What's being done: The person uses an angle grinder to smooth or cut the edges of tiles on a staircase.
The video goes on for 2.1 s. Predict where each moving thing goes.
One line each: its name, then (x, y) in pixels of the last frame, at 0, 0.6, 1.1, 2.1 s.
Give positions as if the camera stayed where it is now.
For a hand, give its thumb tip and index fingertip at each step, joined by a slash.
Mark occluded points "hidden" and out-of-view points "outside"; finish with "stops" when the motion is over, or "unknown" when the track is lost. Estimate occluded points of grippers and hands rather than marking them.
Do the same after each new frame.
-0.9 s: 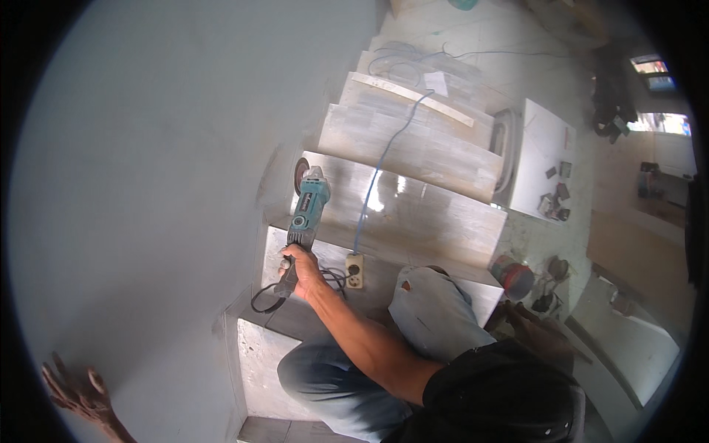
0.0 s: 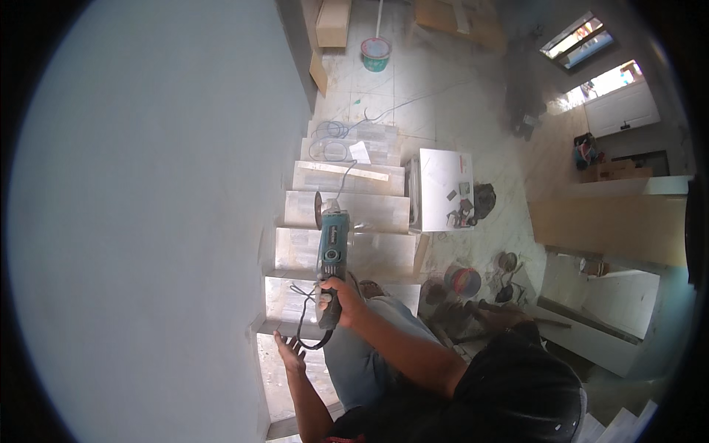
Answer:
teal angle grinder: (332, 253) (382, 186) (395, 142) (418, 101)
black power cord: (301, 336) (307, 296) (309, 301) (347, 155)
left hand: (277, 330)/(286, 335) (329, 262)/(330, 265) (338, 231)/(340, 232) (342, 151)/(341, 152)
right hand: (324, 283)/(324, 281) (379, 214)/(372, 210) (396, 163)/(387, 160) (418, 115)/(412, 112)

